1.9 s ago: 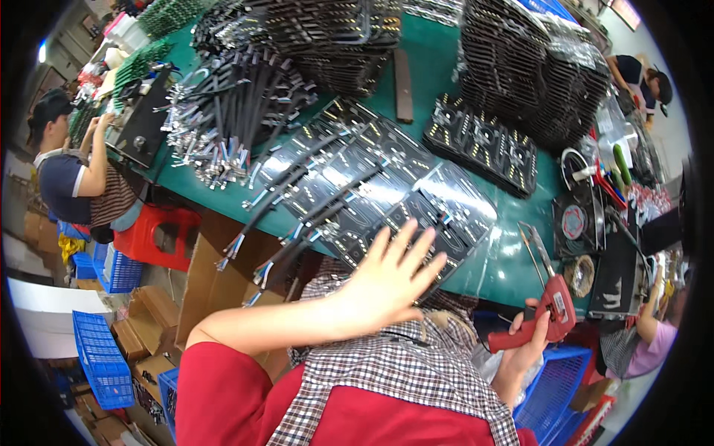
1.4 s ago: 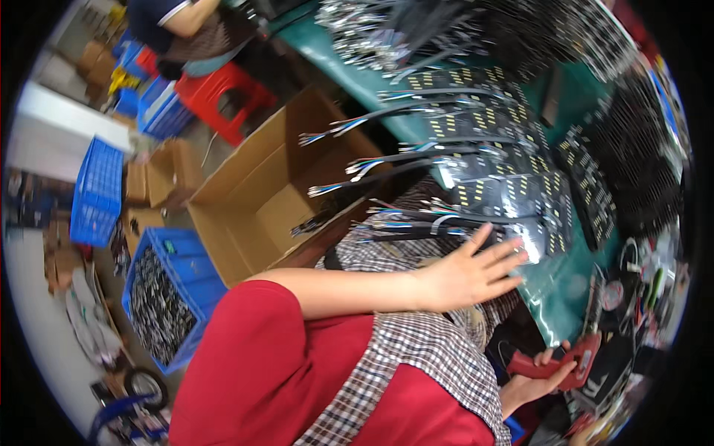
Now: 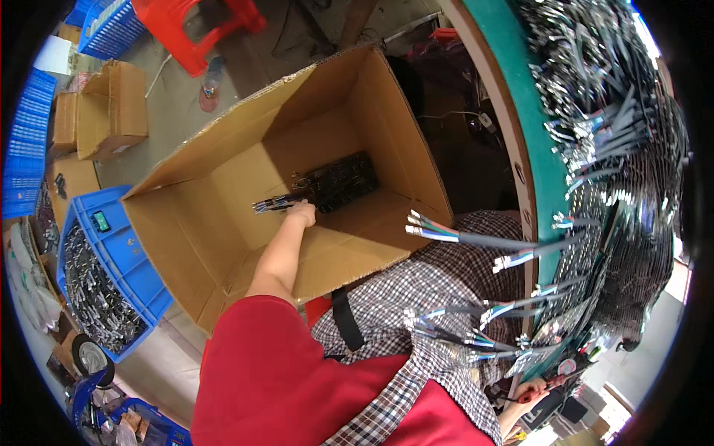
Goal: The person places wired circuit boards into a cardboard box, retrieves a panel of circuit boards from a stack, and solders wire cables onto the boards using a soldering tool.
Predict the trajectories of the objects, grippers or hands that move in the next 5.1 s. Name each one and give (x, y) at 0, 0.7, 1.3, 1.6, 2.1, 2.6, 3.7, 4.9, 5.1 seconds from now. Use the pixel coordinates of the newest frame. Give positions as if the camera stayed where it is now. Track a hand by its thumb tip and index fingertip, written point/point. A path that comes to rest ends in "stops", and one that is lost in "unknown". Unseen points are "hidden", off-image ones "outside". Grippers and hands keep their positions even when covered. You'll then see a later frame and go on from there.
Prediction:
red soldering gun: (549, 384) (544, 383) (539, 383) (536, 384) (539, 380) (544, 374) (557, 363) stops
wired black circuit panel: hidden hidden (548, 332) (548, 332) (548, 332) (550, 333) (604, 317) (584, 293) (572, 270)
left hand: (310, 217)/(311, 211) (335, 217)/(330, 214) (300, 203)/(303, 198) (252, 182)/(256, 171) (595, 281)/(611, 264) (551, 318)/(571, 291) (560, 325)/(583, 319) (596, 261)/(612, 228) (571, 246)/(574, 216)
right hand: (550, 391)/(546, 384) (581, 351)/(576, 345) (553, 390)/(558, 378) (537, 396)/(534, 380) (535, 388)/(538, 369) (539, 382)/(543, 361) (552, 372)/(560, 351) unknown

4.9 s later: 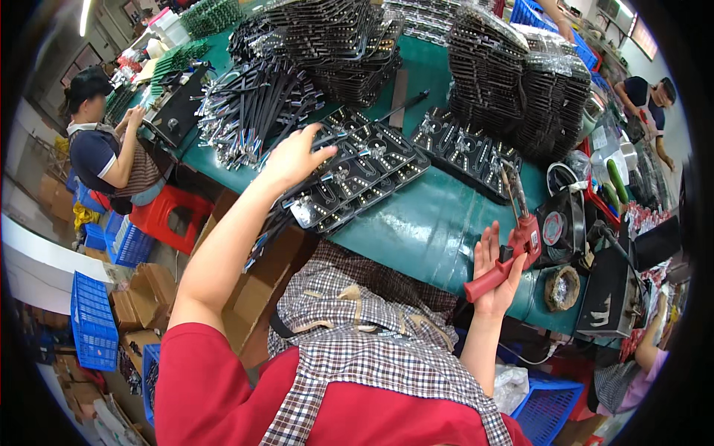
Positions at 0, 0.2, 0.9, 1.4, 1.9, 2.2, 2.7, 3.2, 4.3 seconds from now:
red soldering gun: (523, 241) (523, 242) (458, 203) (455, 200) (452, 202) (451, 202) (468, 221) (484, 240) (571, 328)
wired black circuit panel: (357, 176) (359, 176) (359, 191) (358, 193) (343, 188) (322, 163) (325, 167) (340, 150) (341, 144)
left hand: (336, 156)/(326, 130) (328, 172)/(320, 158) (343, 196)/(324, 169) (351, 186)/(322, 167) (331, 182)/(329, 157) (316, 155)/(311, 136) (321, 161)/(301, 133) (322, 147)/(333, 96) (319, 139)/(330, 119)

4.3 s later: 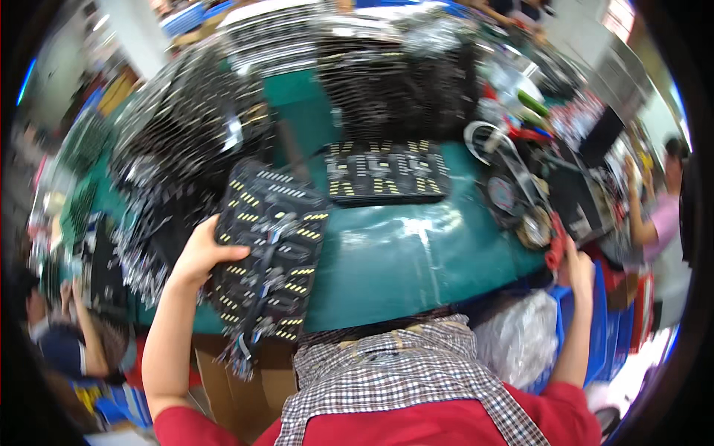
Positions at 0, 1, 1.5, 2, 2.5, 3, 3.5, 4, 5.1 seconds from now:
wired black circuit panel: (270, 248) (297, 213) (166, 334) (215, 439) (268, 406) (282, 404) (296, 396) (297, 393) (237, 392)
left hand: (247, 253)/(242, 223) (263, 291)/(234, 247) (192, 391)/(181, 371) (254, 405)/(251, 397) (303, 382)/(307, 381) (321, 382)/(324, 382) (335, 377)/(346, 380) (330, 373)/(341, 371) (295, 375)/(295, 375)
right hand: (568, 241)/(569, 259) (315, 211)/(304, 208) (146, 354)/(146, 328) (205, 328)/(192, 327) (215, 312)/(188, 312) (215, 311)/(191, 295) (216, 310)/(190, 293) (217, 311)/(191, 288) (213, 315)/(192, 299)

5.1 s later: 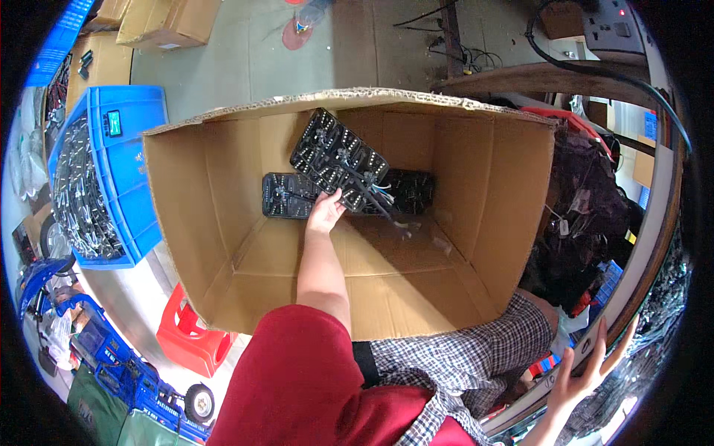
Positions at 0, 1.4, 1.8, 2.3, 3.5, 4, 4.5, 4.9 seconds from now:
wired black circuit panel: (338, 159) (307, 147) stops
wired black circuit panel: (402, 191) (402, 191) (402, 191) (403, 188) (413, 179) (417, 149) (404, 139) (404, 139)
left hand: (339, 194)/(337, 189) (309, 145)/(304, 148) (367, 169)/(365, 166) (387, 191)/(387, 177) (377, 170)/(375, 166) (389, 168)/(389, 147) (358, 219)/(356, 204) (367, 220)/(363, 212)
right hand: (579, 346)/(607, 321) (575, 356)/(607, 330) (567, 368)/(603, 345) (559, 375)/(595, 349) (570, 356)/(594, 330) (557, 368)/(579, 347) (558, 359)/(589, 332) (571, 327)/(609, 309)

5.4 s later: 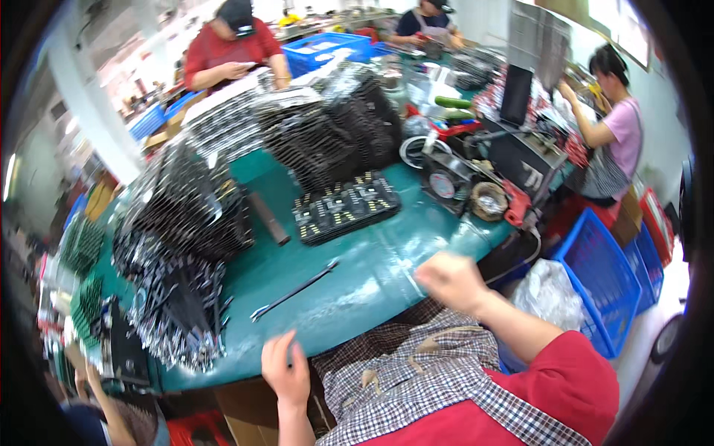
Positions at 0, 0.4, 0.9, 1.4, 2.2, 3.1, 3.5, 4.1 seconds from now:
red soldering gun: (515, 203) (516, 203) (556, 225) (533, 200) (526, 220) (485, 240) (459, 247) hidden
black sleeved cable: (296, 292) (300, 294) (297, 288) (279, 287) (261, 288) stops
black circuit panel: (346, 206) (346, 206) (346, 206) (346, 206) (352, 222) (381, 290) (380, 291) hidden
black circuit panel: hidden hidden hidden hidden (345, 192) (345, 192) (349, 225) (309, 223)
left hand: (293, 347)/(287, 334) (310, 293)/(301, 286) (319, 279)/(310, 278) (296, 277)/(291, 274) (345, 256)/(344, 226) (334, 262)/(303, 241) (307, 245)/(285, 234) (256, 239)/(243, 225)
right hand: (421, 285)/(422, 279) (529, 204)/(517, 223) (563, 234)/(548, 211) (539, 219)/(524, 193) (524, 241)/(512, 220) (491, 263)/(475, 246) (465, 262)/(450, 244) unknown

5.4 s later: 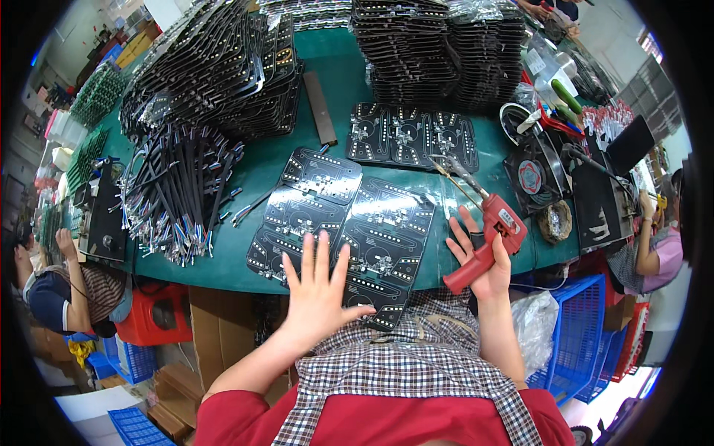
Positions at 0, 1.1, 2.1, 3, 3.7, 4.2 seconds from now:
red soldering gun: (502, 223) (553, 256) (554, 277) (514, 292) (505, 284) (502, 292)
black circuit panel: (382, 251) (376, 247) (376, 247) (372, 243) (351, 234) (350, 236)
black circuit panel: (303, 217) (305, 223) (305, 223) (305, 223) (289, 220) (288, 223)
black circuit panel: (412, 139) (410, 138) (412, 137) (438, 255) (422, 252) (429, 252)
left hand: (370, 309)/(341, 248) (428, 177)/(437, 139) (401, 119)/(380, 104) (347, 298)/(384, 285) (322, 292)/(350, 276) (374, 321)/(401, 290)
right hand: (500, 233)/(481, 206) (546, 267)/(536, 241) (549, 286)/(540, 262) (512, 303)/(506, 272) (504, 296)/(489, 267) (500, 301)/(488, 270)

